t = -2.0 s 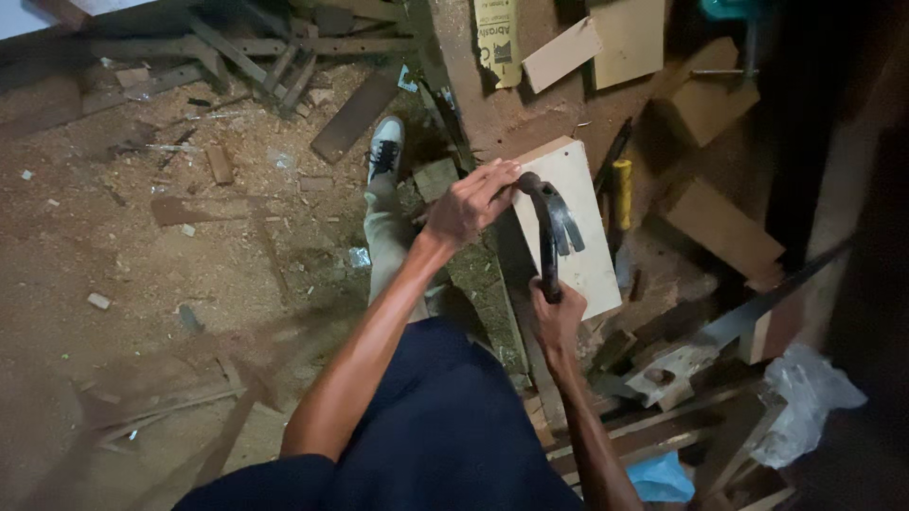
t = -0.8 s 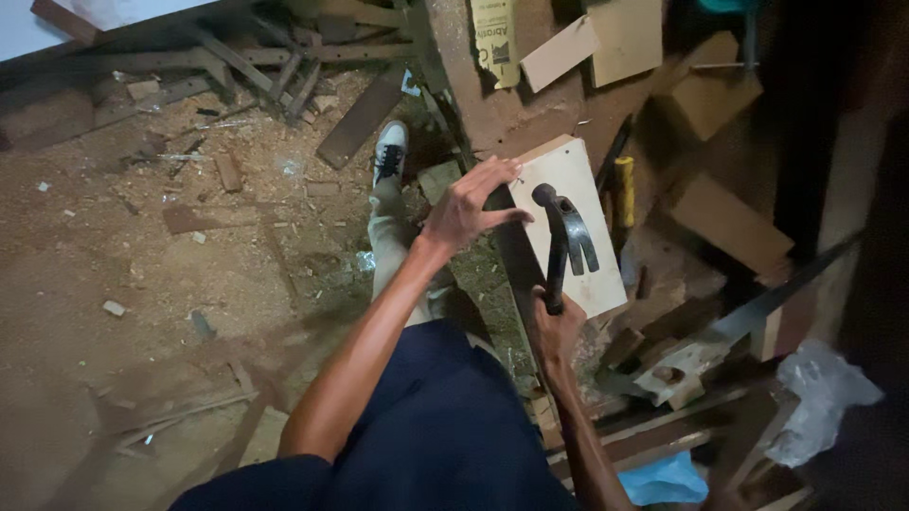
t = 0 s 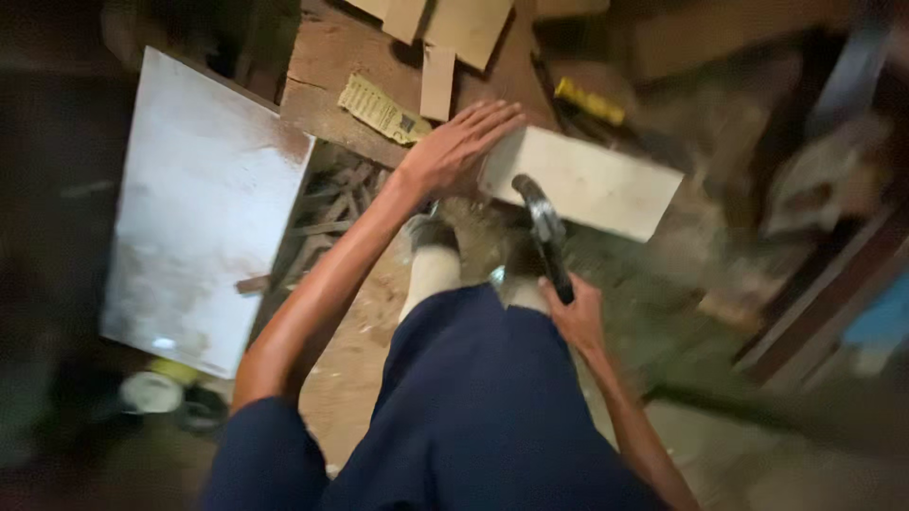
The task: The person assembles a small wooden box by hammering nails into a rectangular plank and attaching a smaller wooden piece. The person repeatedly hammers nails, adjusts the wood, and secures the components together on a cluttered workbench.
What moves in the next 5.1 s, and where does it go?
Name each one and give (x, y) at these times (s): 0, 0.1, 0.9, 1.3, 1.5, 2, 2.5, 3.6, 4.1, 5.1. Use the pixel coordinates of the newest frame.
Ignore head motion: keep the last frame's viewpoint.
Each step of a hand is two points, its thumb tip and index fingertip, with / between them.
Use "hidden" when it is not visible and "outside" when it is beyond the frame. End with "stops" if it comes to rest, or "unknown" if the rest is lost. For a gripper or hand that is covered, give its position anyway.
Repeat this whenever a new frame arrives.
claw hammer with black handle: (547, 238) (541, 249) (533, 297) (538, 312) (541, 315) (664, 269) (580, 260) (584, 262) (571, 258) (568, 247)
pale rectangular plank with small end piece: (582, 183) (578, 186) (577, 187) (570, 186) (576, 178) (500, 124) (510, 112) (526, 110) (527, 121) (527, 119)
left hand: (476, 182)/(519, 114) (483, 201)/(518, 121) (532, 166)/(514, 127) (521, 159)/(512, 143) (500, 168)/(495, 165) (479, 209)/(473, 196) (489, 168)/(477, 166) (517, 144)/(503, 142) (520, 141)/(505, 143) (519, 136)/(504, 139)
right hand: (546, 285)/(553, 297) (533, 290)/(542, 310) (511, 322)/(508, 335) (511, 336)/(509, 362) (514, 339)/(510, 361) (617, 297)/(608, 323) (575, 303)/(585, 324) (577, 302)/(586, 315) (567, 295)/(573, 310) (567, 296)/(580, 312)

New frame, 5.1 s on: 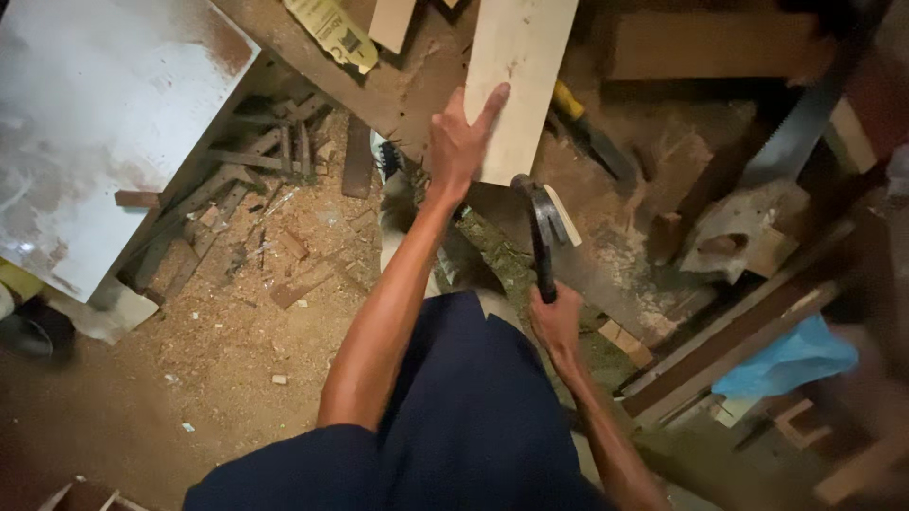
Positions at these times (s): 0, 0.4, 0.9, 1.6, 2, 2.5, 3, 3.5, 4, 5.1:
claw hammer with black handle: (541, 236) (531, 235) (543, 232) (541, 231) (566, 241) (544, 241) (530, 232) (535, 232) (523, 221) (608, 193)
pale rectangular plank with small end piece: (516, 78) (512, 81) (510, 77) (508, 74) (508, 77) (506, 75) (509, 69) (511, 65) (502, 59) (467, 65)
left hand: (506, 94)/(487, 102) (502, 94)/(484, 105) (501, 91)/(479, 97) (496, 89)/(479, 99) (497, 87)/(480, 99) (496, 86)/(479, 97) (496, 85)/(478, 98) (495, 82)/(477, 95) (493, 77)/(476, 90) (447, 122)/(470, 176)
right hand: (536, 288)/(548, 306) (529, 283)/(540, 302) (536, 280)/(542, 298) (535, 285)/(549, 309) (539, 290)/(551, 311) (535, 281)/(548, 298) (528, 284)/(539, 303) (527, 278)/(539, 299) (519, 269)/(527, 289) (594, 237)/(624, 241)

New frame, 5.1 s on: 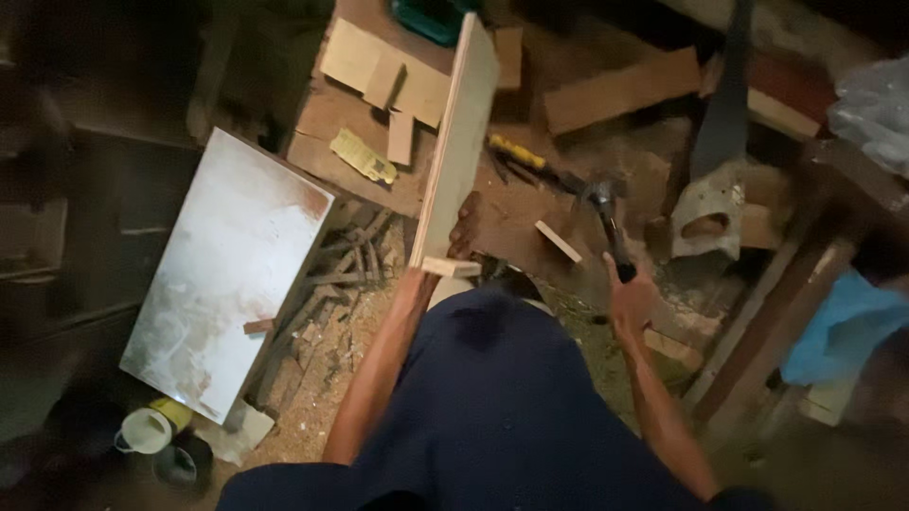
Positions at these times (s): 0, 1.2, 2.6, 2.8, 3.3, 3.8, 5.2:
claw hammer with black handle: (611, 224) (627, 251) stops
pale rectangular plank with small end piece: (457, 146) (497, 154) (484, 170) (484, 169) (504, 155) stops
left hand: (448, 182)/(473, 217) (471, 171)/(497, 194) (473, 200)/(474, 197) (471, 201)/(472, 202) (507, 192)/(482, 185) (675, 284)/(660, 275) (593, 290)/(584, 283)
right hand: (608, 262)/(638, 263) (513, 259)/(516, 236) (544, 296)/(552, 293) (553, 296)/(559, 292) (688, 309)/(679, 309) (751, 338)/(754, 343) (801, 329)/(794, 319)

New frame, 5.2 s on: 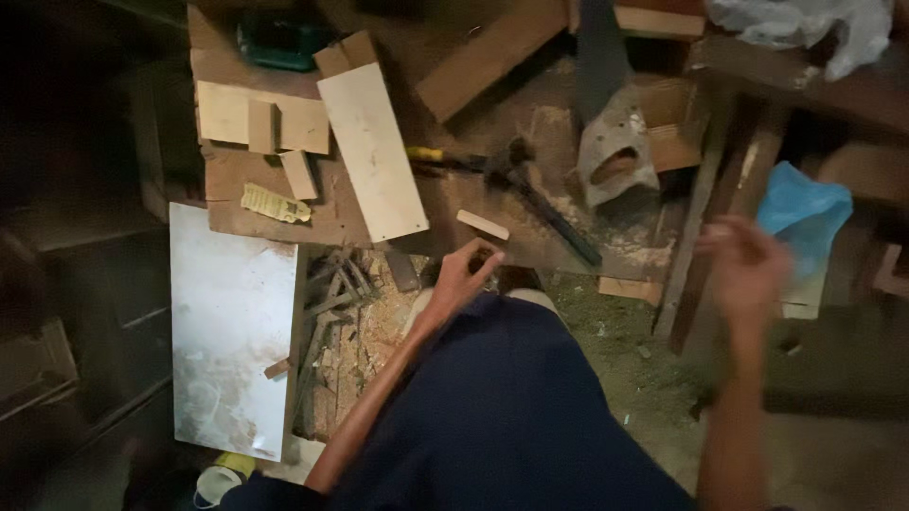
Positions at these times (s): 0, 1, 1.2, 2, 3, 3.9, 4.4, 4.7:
claw hammer with black handle: (540, 206) (540, 206) (540, 206) (527, 183) (461, 251) stops
left hand: (500, 258)/(497, 253) (396, 234)/(394, 229) (393, 225)/(388, 219) (398, 223)/(393, 214) (400, 228)/(394, 216) (400, 222)/(394, 212) stops
right hand: (722, 230)/(716, 220) (524, 240)/(540, 226) (540, 235)/(547, 225) (550, 229)/(566, 231) (474, 290)/(493, 307) stops

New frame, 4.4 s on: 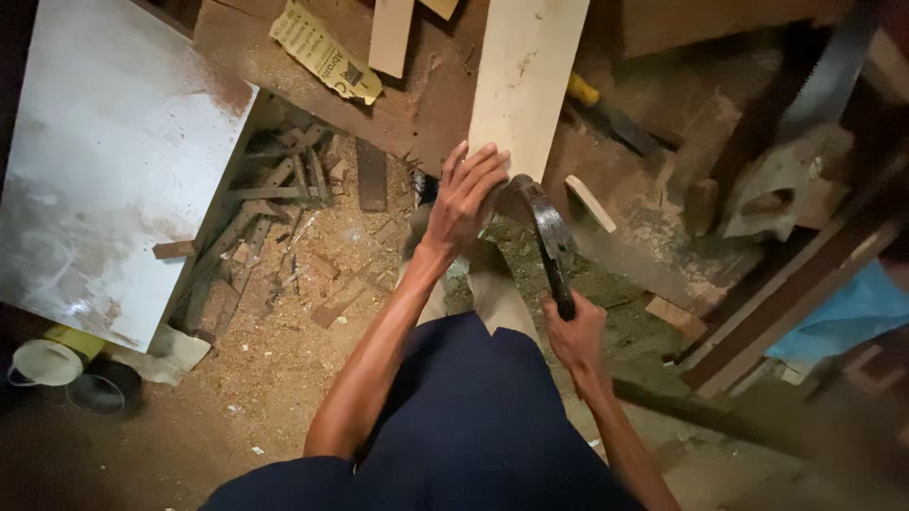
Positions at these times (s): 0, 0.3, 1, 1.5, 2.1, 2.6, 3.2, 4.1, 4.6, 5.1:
claw hammer with black handle: (551, 244) (556, 245) (552, 242) (553, 239) (548, 245) (553, 251) (556, 255) (536, 237) (531, 218) (531, 222)
pale rectangular plank with small end piece: (523, 81) (522, 78) (523, 76) (524, 76) (525, 73) (528, 77) (533, 63) (522, 65) stops
left hand: (500, 184)/(503, 169) (499, 182)/(503, 164) (501, 183)/(504, 165) (489, 182)/(501, 172) (486, 182)/(506, 170) (489, 179)/(504, 170) (489, 132)/(514, 87) (553, 64)/(569, 19) (551, 56)/(565, 11) (547, 54)/(563, 9)
right hand: (546, 295)/(555, 315) (549, 298)/(557, 316) (546, 294)/(558, 314) (544, 288)/(555, 311) (545, 292)/(552, 306) (541, 290)/(553, 307) (541, 297)/(550, 319) (526, 285)/(535, 311) (515, 279)/(525, 306) (513, 281)/(518, 309)

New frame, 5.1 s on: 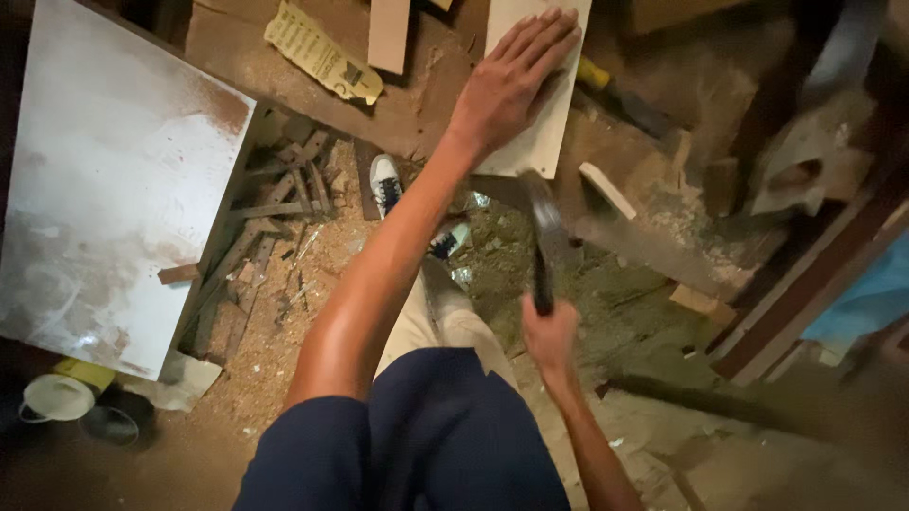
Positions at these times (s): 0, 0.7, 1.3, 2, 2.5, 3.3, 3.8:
claw hammer with black handle: (544, 238) (551, 235) (551, 232) (617, 339) (680, 349) (522, 223) (533, 233)
right hand: (528, 297)/(534, 325) (530, 293)/(539, 320) (526, 296)/(526, 314) (540, 307)/(544, 334) (560, 317)/(560, 340) (513, 285)/(524, 310) (522, 290)/(531, 317)

